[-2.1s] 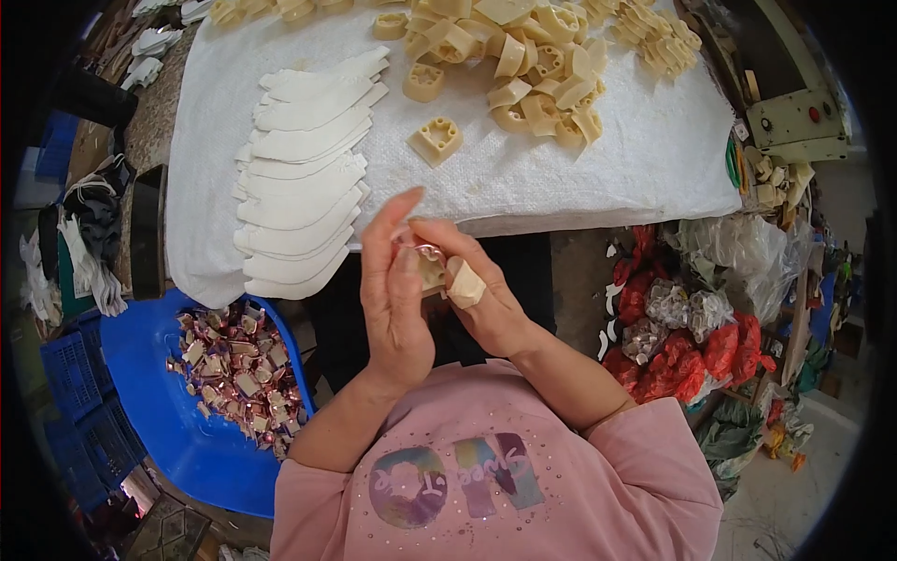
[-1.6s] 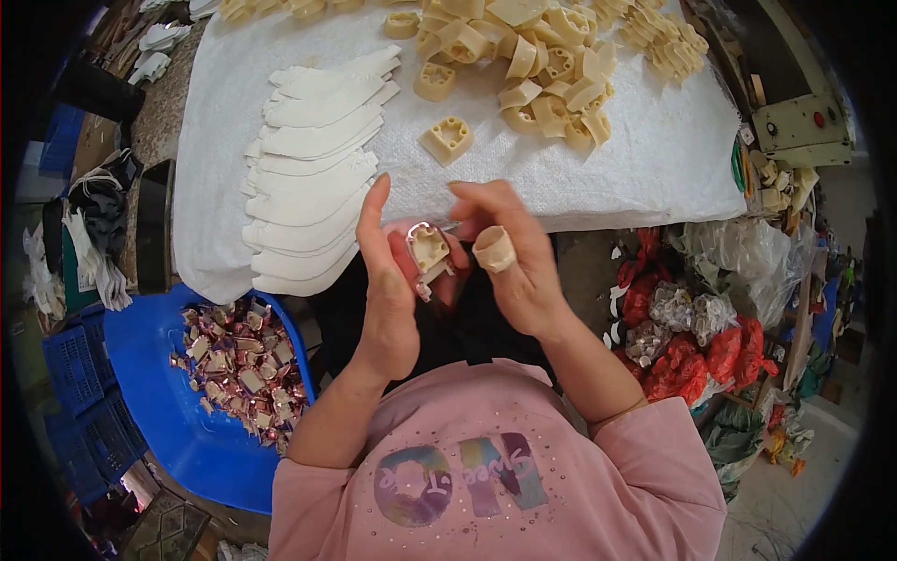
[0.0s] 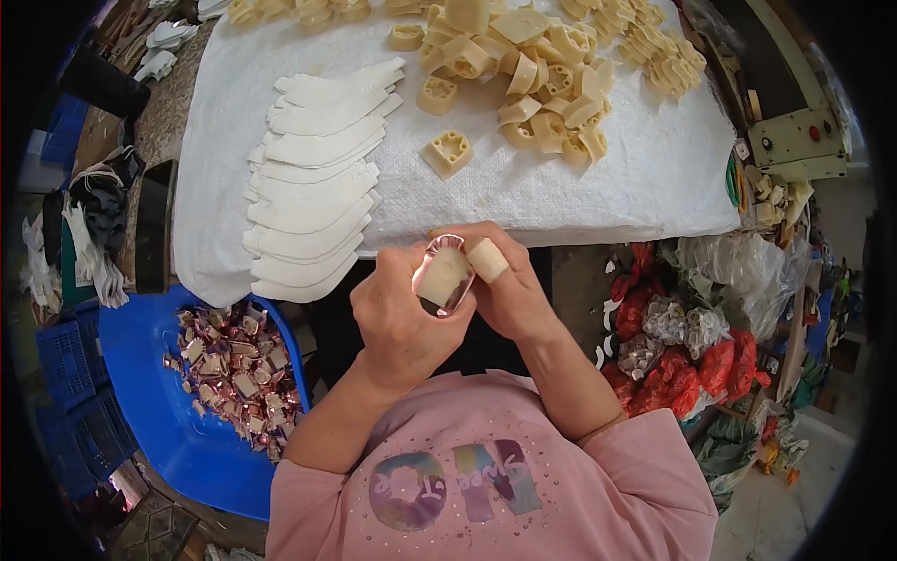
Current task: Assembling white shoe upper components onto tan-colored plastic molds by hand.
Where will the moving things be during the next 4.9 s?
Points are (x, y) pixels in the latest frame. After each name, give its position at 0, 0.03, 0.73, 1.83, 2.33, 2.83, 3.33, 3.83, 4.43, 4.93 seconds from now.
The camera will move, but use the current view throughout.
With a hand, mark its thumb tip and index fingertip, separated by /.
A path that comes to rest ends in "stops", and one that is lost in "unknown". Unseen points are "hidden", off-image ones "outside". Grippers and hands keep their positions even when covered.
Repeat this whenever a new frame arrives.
tan heel mold wrapped in metallic pink: (443, 276) (441, 277) (252, 306) hidden hidden hidden hidden hidden hidden hidden
tan plastic heel mold: (447, 153) (447, 153) (447, 153) (447, 153) (447, 153) (447, 153) (447, 153) (442, 150) (489, 193) (436, 284)
white curved strip with metallic pink face: hidden hidden hidden hidden hidden hidden (423, 169) (368, 239) (374, 241) (384, 257)
left hand: (465, 274)/(427, 255) (464, 271)/(427, 254) (264, 307)/(232, 292) (322, 258)/(319, 245) (297, 253)/(290, 246) (296, 254)/(289, 247) (311, 254)/(286, 215) (349, 241)/(384, 219) (342, 247)/(378, 216) (377, 270)/(414, 238)
right hand: (472, 242)/(437, 242) (466, 242)/(434, 241) (413, 214)/(399, 178) (327, 205)/(308, 196) (295, 209)/(285, 203) (309, 202)/(283, 198) (443, 131)/(458, 93) (463, 173)/(451, 136) (497, 212)/(493, 170) (448, 277)/(452, 263)

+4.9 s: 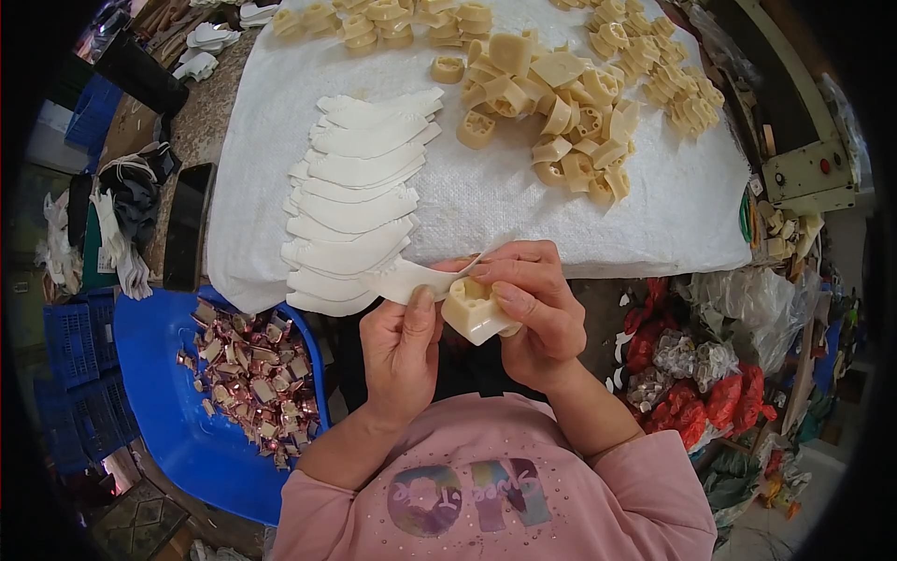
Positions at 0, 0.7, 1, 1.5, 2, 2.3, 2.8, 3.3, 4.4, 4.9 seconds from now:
tan plastic heel mold: (475, 309) (462, 289) (458, 282) (462, 284) (465, 306) (440, 289) (467, 316) (469, 289) (477, 290) (489, 308)
white curved strip with metallic pink face: (428, 280) (428, 282) (437, 286) (452, 287) (439, 302) (432, 310) (482, 285) (473, 278) (463, 289) (481, 303)
left hand: (419, 291)/(454, 264) (421, 299)/(438, 265) (424, 293)/(431, 278) (442, 302)/(445, 278) (475, 308)/(456, 305) (434, 304)/(436, 298) (460, 326)/(456, 327) (456, 305)/(458, 305) (472, 295)/(464, 285) (480, 296)/(466, 285)
right hand: (484, 303)/(495, 291) (477, 297)/(481, 280) (488, 301)/(475, 291) (480, 295)/(468, 284) (474, 324)/(461, 315) (465, 320)/(461, 295) (517, 286)/(496, 271) (491, 296)/(472, 276) (487, 287)/(484, 272) (488, 289)/(496, 279)

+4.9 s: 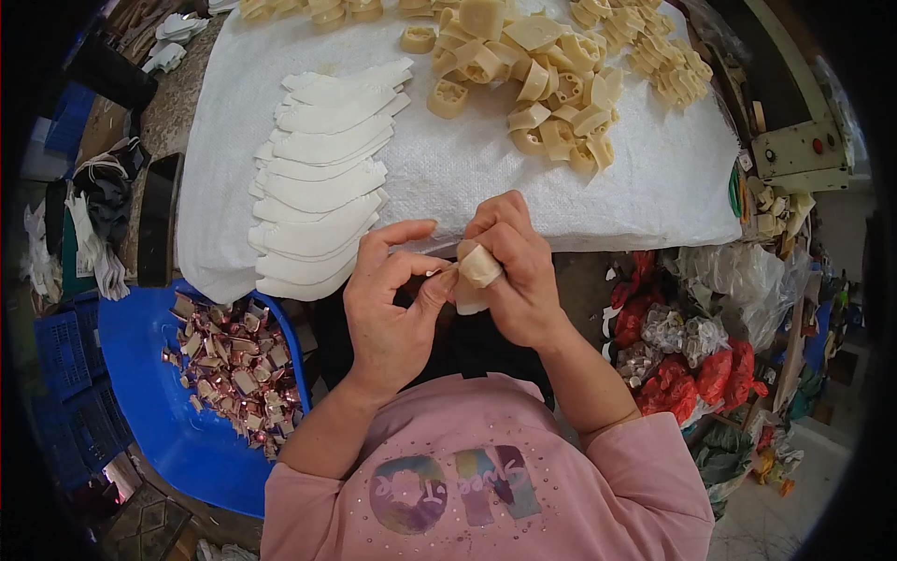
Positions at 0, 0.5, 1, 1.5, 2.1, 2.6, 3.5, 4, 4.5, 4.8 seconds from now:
tan plastic heel mold: (464, 285) (463, 270) (441, 282) (455, 303) (436, 266) (432, 255) (452, 282) (441, 266) (277, 278) (201, 364)
white curved strip with metallic pink face: (455, 280) (446, 274) (432, 263) (429, 259) (426, 255) (431, 244) (459, 254) (454, 282) (289, 267) (208, 361)
left hand: (453, 273)/(439, 262) (461, 312)/(464, 289) (429, 277)/(437, 220) (446, 307)/(449, 230) (415, 261)/(420, 207) (465, 305)/(412, 201) (466, 283)/(442, 248) (460, 258)/(425, 241) (289, 276)/(259, 258) (209, 355)/(184, 351)
right hand: (462, 265)/(470, 254) (474, 279)/(465, 222) (447, 297)/(440, 250) (438, 286)/(436, 289) (451, 275)/(420, 232) (441, 267)/(442, 241) (476, 250)/(455, 256) (462, 237)/(434, 232) (419, 210)/(410, 184) (403, 165)/(393, 139)

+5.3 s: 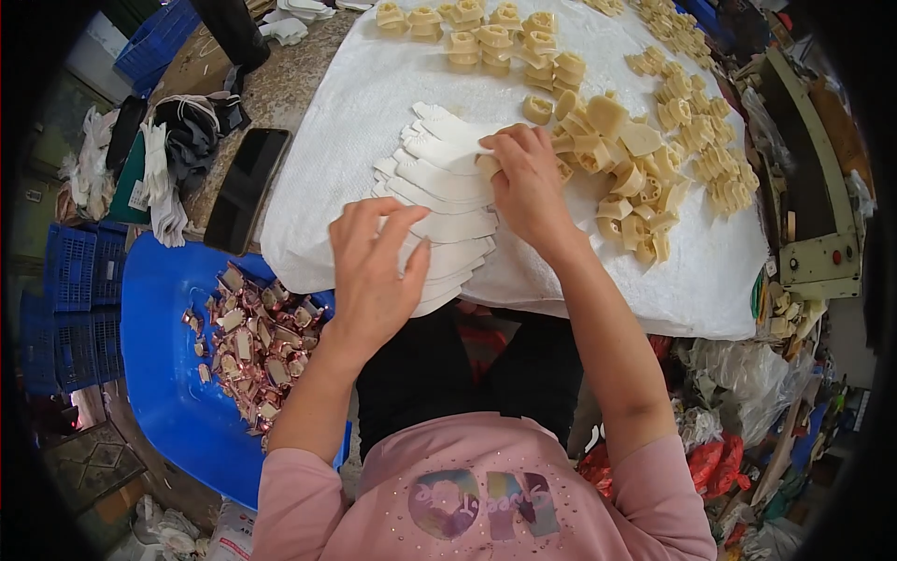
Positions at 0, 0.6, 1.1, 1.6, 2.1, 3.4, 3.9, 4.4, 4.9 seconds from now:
white curved strip with metallic pink face: hidden hidden hidden hidden hidden (509, 277) (527, 301) (522, 284) (543, 265)
white curved strip: hidden hidden hidden hidden hidden (506, 270) (525, 290) (522, 279) (495, 251)
left hand: (406, 245)/(407, 210) (423, 233)/(425, 204) (427, 234)/(426, 208) (425, 234)/(426, 207) (428, 233)/(430, 205) (494, 273)/(509, 235) (515, 287)/(533, 246) (514, 280)/(526, 262) (468, 240)/(484, 227)
right hand: (501, 170)/(484, 145) (442, 170)/(425, 162) (444, 178)/(434, 161) (449, 170)/(431, 160) (445, 171)/(431, 158) (529, 278)/(529, 261) (533, 288)/(527, 271) (522, 304)/(528, 291) (563, 298)/(564, 286)

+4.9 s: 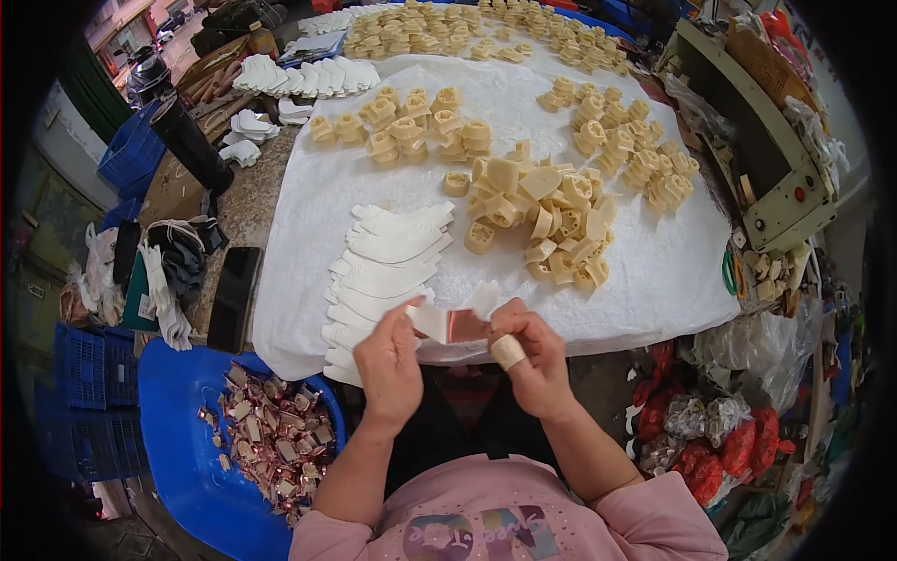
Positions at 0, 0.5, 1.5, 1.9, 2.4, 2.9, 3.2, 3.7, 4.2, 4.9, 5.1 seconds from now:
white curved strip with metallic pink face: (469, 323) (546, 310) (475, 343) (473, 347) (459, 352) (454, 347) (449, 360) (451, 366) (453, 360) (471, 367) (476, 376)
white curved strip: (428, 321) (395, 303) stops
tan plastic heel mold: (598, 271) (598, 271) (598, 271) (604, 277) (614, 275) (571, 328) (484, 379) (482, 379) (476, 364) (481, 366) (487, 374)
left hand: (403, 317)/(419, 302) (351, 301)/(352, 282) (466, 343)/(477, 325) (460, 346)/(475, 333) (441, 346)/(461, 337) (433, 344)/(454, 328) (442, 360)/(472, 345) (449, 368)/(472, 350) (439, 363)/(448, 351) (459, 375)/(461, 352) (470, 376)/(472, 362)
right hand: (495, 346)/(492, 335) (591, 319)/(589, 311) (550, 326)/(569, 299) (609, 305)/(600, 277) (615, 295)/(618, 265) (571, 341)/(585, 310) (492, 379)/(501, 365) (492, 378)/(497, 368) (493, 381)/(489, 368) (492, 377)/(486, 369) (493, 387)/(488, 374)

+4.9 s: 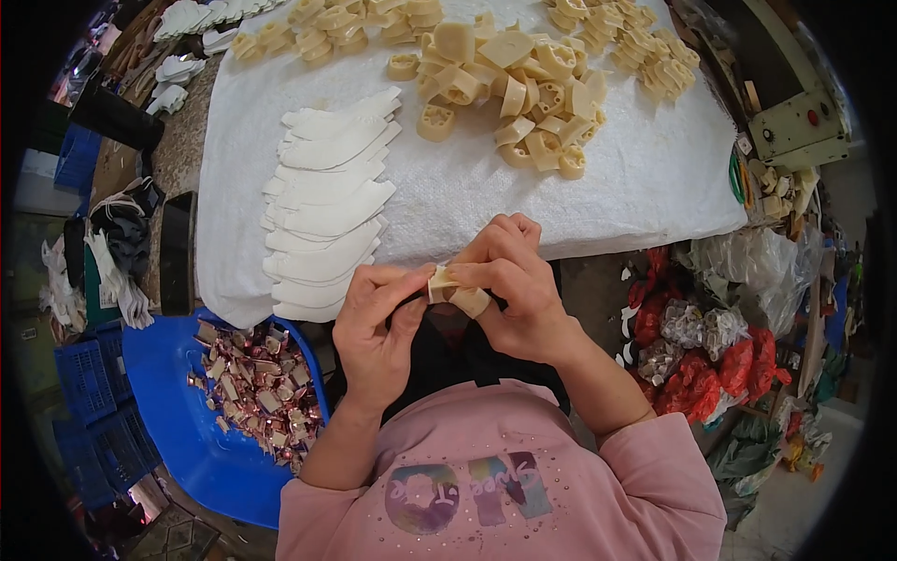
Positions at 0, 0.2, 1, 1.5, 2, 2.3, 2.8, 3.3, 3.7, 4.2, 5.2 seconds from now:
white curved strip with metallic pink face: (435, 285) (443, 295) (431, 248) (483, 289) (475, 299) (478, 341) (471, 304) (460, 298) (461, 286) (448, 292) (426, 291)
tan plastic heel mold: (446, 283) (453, 294) (403, 277) (462, 306) (459, 294) (471, 324) (461, 295) (477, 301) (473, 303) (459, 315) (443, 300)
left hand: (421, 296)/(421, 267) (435, 296)/(436, 278) (407, 299)/(405, 294) (456, 322)/(451, 319) (442, 314)/(446, 311) (454, 334)/(458, 337) (447, 298)/(443, 286) (468, 303)/(457, 292) (463, 329)/(464, 320) (445, 305)/(447, 252) (432, 293)/(421, 248)
right hand: (464, 294)/(453, 286) (467, 306)/(456, 292) (457, 325)/(464, 293) (516, 294)/(487, 281) (483, 293)/(468, 281) (474, 324)/(456, 285) (482, 292)/(464, 264) (472, 295)/(478, 283) (474, 313)/(462, 271) (459, 328)/(461, 283) (456, 308)/(425, 273)

